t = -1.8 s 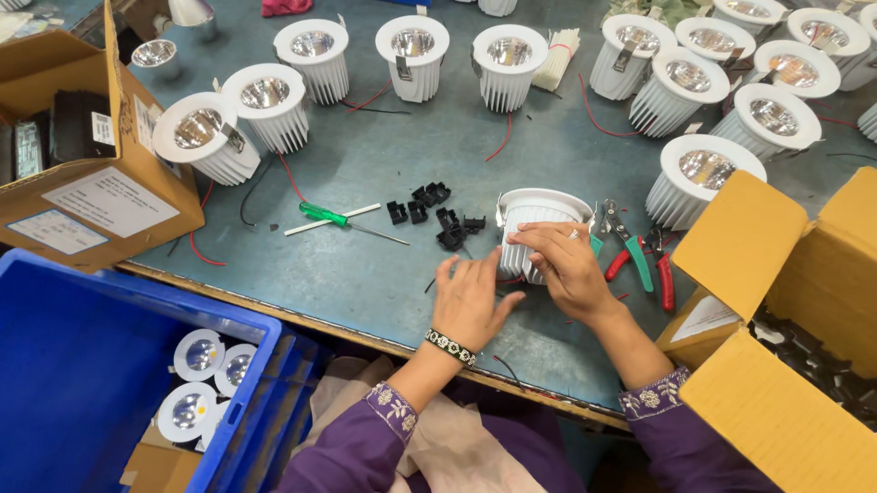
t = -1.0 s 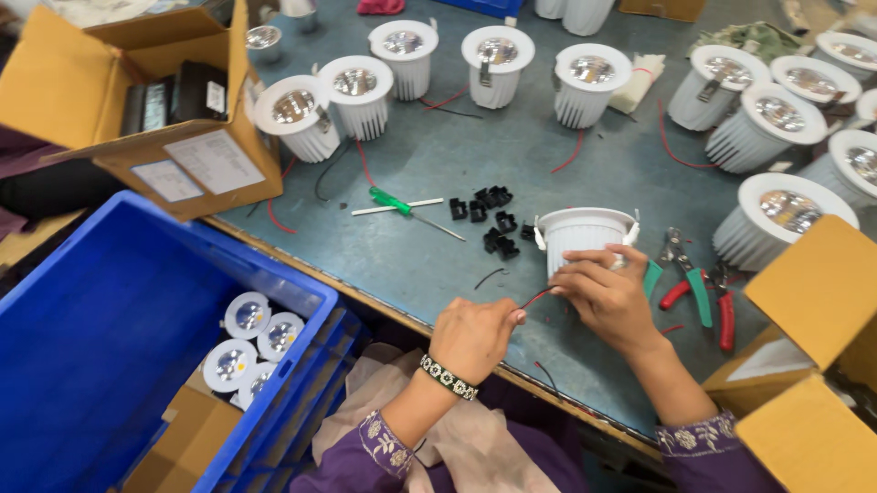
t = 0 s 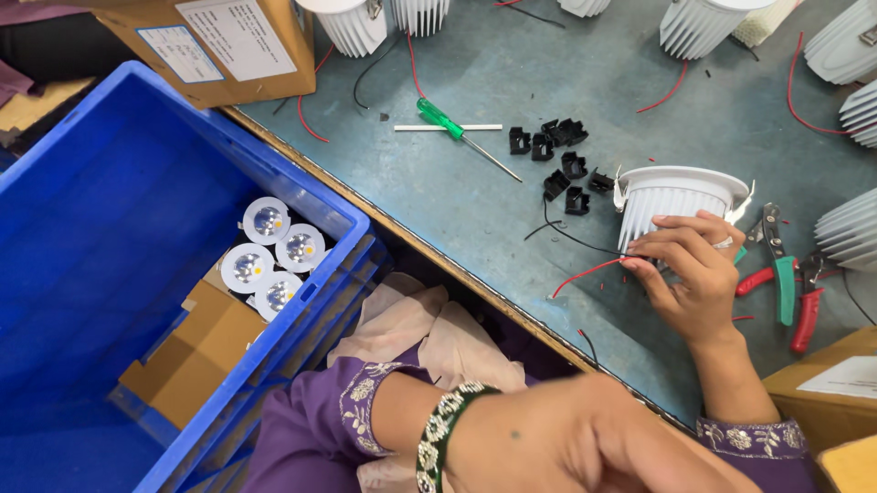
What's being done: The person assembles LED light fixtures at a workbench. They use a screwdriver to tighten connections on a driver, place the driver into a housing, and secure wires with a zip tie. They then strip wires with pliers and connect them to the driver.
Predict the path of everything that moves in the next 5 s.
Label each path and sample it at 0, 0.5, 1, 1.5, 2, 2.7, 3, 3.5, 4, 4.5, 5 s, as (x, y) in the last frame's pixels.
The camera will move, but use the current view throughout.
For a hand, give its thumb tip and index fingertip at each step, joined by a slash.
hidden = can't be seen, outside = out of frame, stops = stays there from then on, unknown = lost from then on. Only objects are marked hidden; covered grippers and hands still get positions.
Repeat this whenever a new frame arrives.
white finned LED downlight with red and black wires: (678, 210) (678, 212) (683, 212) (679, 205) (693, 204) (696, 207) (686, 209) (684, 209) (683, 210) (688, 210) (693, 207)
thin white wire sleeve: (448, 127) (448, 127) (448, 127) (448, 127) (443, 142) (483, 204) (474, 209) (475, 213) (474, 220) (499, 240) (518, 252)
green-handled screwdriver: (462, 134) (462, 134) (462, 134) (462, 134) (456, 148) (497, 159) stops
left hand: (653, 481)/(667, 490) (646, 488)/(669, 477) (593, 413)/(609, 375) (436, 175)/(431, 159) (413, 149)/(415, 148) (454, 201)/(470, 198) (454, 206)/(468, 206) (455, 209)/(471, 210) (448, 215)/(469, 215) (461, 236)/(487, 232) (493, 255)/(511, 247)
right hand: (621, 259)/(634, 256) (620, 264)/(633, 255) (624, 266)/(636, 256) (627, 266)/(627, 251) (645, 258)/(644, 246) (660, 266)/(650, 272) (642, 276)/(643, 283) (632, 278)/(632, 279) (627, 281)/(629, 279) (622, 273)/(628, 275) (621, 266)/(626, 266)

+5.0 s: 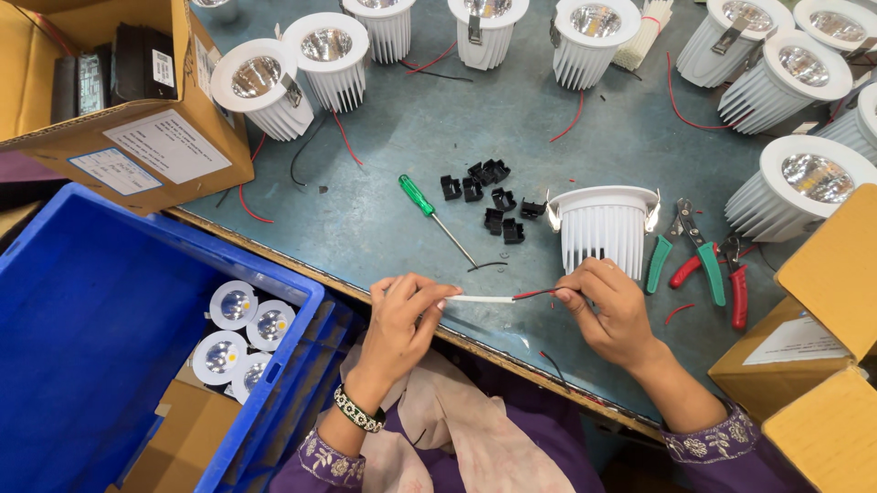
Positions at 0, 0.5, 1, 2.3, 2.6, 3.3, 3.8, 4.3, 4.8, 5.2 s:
white finned LED downlight with red and black wires: (603, 230) (597, 234) (598, 232) (590, 234) (581, 232) (566, 235) stops
thin white wire sleeve: (459, 299) (443, 306) (451, 306) (447, 317) (455, 322) (536, 310) (547, 346) (549, 338) (550, 330) (546, 321)
left hand: (441, 304)/(455, 293) (492, 318)/(495, 301) (497, 316)/(498, 304) (503, 320)/(502, 314) (508, 312)/(506, 306) (541, 310)/(532, 299) (551, 294)/(535, 283) (554, 284)/(540, 273) (553, 327)/(564, 328) (557, 310)/(555, 317)
right hand: (556, 293)/(561, 291) (547, 305)/(553, 301) (547, 302)/(552, 300) (532, 318)/(532, 307) (552, 294)/(545, 272) (568, 269)/(553, 244) (572, 274)/(551, 265) (572, 273)/(555, 264) (569, 272)/(554, 269) (568, 275)/(553, 274)

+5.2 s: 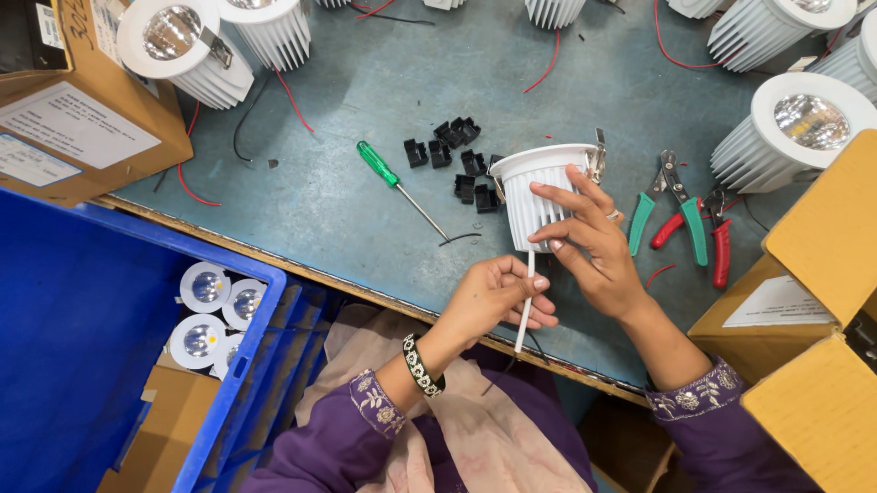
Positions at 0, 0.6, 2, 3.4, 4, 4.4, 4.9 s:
white finned LED downlight with red and black wires: (545, 196) (551, 185) (553, 189) (550, 189) (550, 189) (550, 189) (514, 195)
thin white wire sleeve: (528, 300) (523, 289) (546, 293) (498, 322) (518, 449) (524, 337) (532, 218)
left hand: (540, 279)/(539, 285) (524, 254)/(544, 263) (524, 318)/(525, 303) (462, 330)/(479, 315) (502, 317)/(502, 292) (505, 317)/(500, 315) (483, 326)/(491, 328)
right hand: (551, 244)/(535, 243) (552, 245)/(536, 241) (549, 290)/(550, 293) (490, 371)/(475, 377) (517, 476)/(507, 465) (693, 359)/(675, 360) (535, 221)/(521, 212)

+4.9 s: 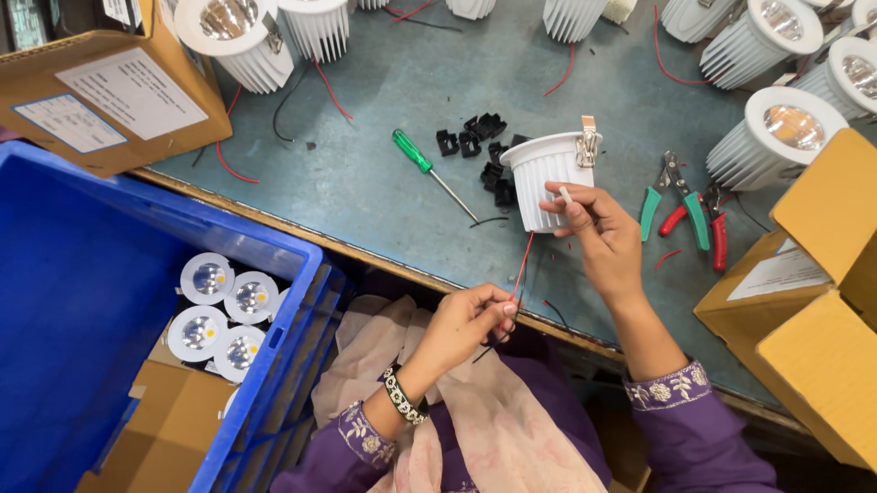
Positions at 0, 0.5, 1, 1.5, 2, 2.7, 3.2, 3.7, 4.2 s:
white finned LED downlight with red and black wires: (551, 179) (544, 191) (542, 191) (545, 190) (540, 196) (542, 196) (543, 195) (542, 192) (545, 199)
thin white wire sleeve: (567, 200) (574, 443) (596, 456) (591, 448) (595, 422) (577, 412) (579, 410) (590, 419) (577, 410)
left hand: (515, 304)/(520, 308) (535, 325)/(540, 320) (553, 320)/(549, 317) (556, 320)/(551, 319) (556, 330)/(551, 336) (557, 327)/(542, 341) (560, 328)/(543, 341) (530, 282)/(540, 288) (543, 267)/(536, 274)
right hand: (572, 202)/(557, 195) (555, 401)/(554, 391) (581, 421)/(577, 413) (579, 410)/(573, 405) (571, 379)/(565, 370) (561, 376)/(557, 364) (564, 372)/(558, 361) (557, 344)/(552, 348) (554, 340)/(549, 337)

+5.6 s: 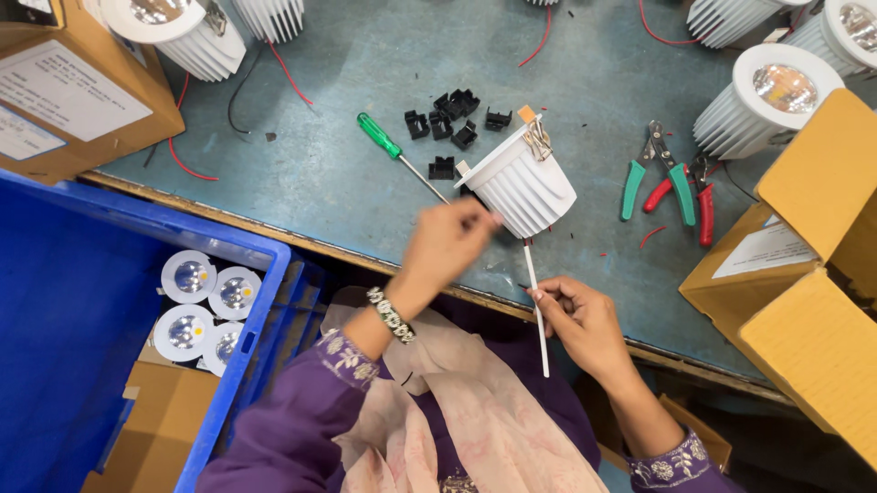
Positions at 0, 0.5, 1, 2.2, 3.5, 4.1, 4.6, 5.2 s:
white finned LED downlight with red and black wires: (522, 181) (530, 174) (521, 180) (520, 178) (497, 164) (499, 165) (501, 162) (505, 158)
thin white wire sleeve: (539, 311) (555, 297) (551, 299) (541, 279) (483, 275) (479, 275) (477, 276) (485, 251)
left hand: (501, 211)/(490, 219) (491, 170)/(496, 149) (475, 184)/(483, 163) (474, 180)/(481, 161) (463, 333)/(471, 325) (468, 333)/(462, 333) (458, 331)/(455, 333) (456, 319)/(457, 306)
right hand: (538, 293)/(531, 292) (551, 277)/(540, 279) (545, 271)/(532, 274) (527, 251)/(528, 252) (479, 249)/(476, 225) (477, 249)/(476, 232) (487, 249)/(481, 234) (473, 296)/(473, 289)

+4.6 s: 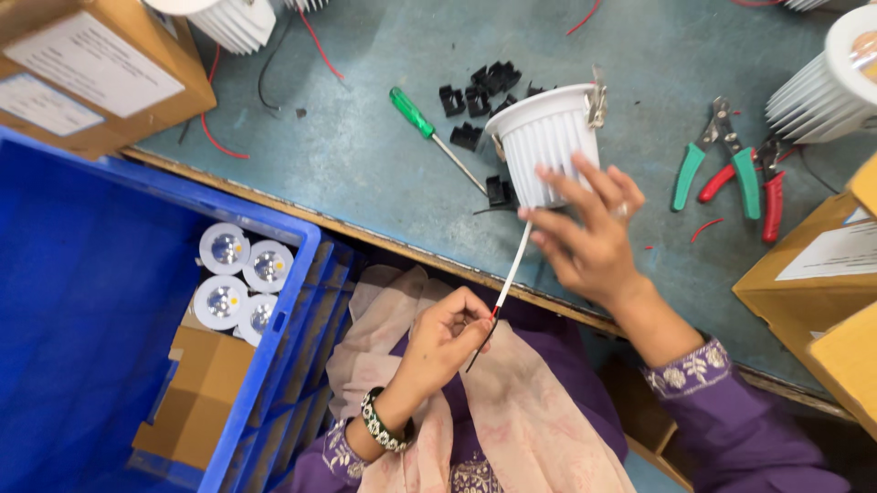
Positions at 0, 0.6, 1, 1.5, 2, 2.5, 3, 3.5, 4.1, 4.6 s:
white finned LED downlight with red and black wires: (547, 144) (553, 142) (573, 147) (546, 148) (535, 153) (516, 156) (512, 165) (521, 129) (518, 117) (522, 116)
thin white wire sleeve: (514, 266) (525, 245) (558, 225) (525, 229) (519, 232) (500, 226) hidden hidden (501, 194) (502, 195)
red-handled wire cutters: (761, 174) (761, 174) (761, 174) (761, 174) (646, 172) (619, 171) (669, 177) (701, 224) (588, 263) (582, 269)
green-handled wire stripper: (718, 147) (718, 147) (718, 147) (718, 147) (612, 165) (561, 190) stops
left hand: (491, 323)/(488, 325) (491, 315)/(493, 301) (573, 284)/(587, 253) (555, 283)/(548, 277) (545, 269)/(542, 263) (518, 252)/(524, 247) (521, 265)/(529, 252) (532, 216)/(540, 205) (530, 241)/(533, 236) (533, 243)/(536, 240)
right hand: (526, 239)/(520, 224) (510, 293)/(511, 286) (581, 282)/(579, 270) (692, 180)/(764, 142) (625, 196)/(653, 148) (602, 228)/(653, 171) (679, 208)/(751, 140) (638, 273)/(682, 204) (578, 285)/(596, 241) (578, 287)/(592, 246)

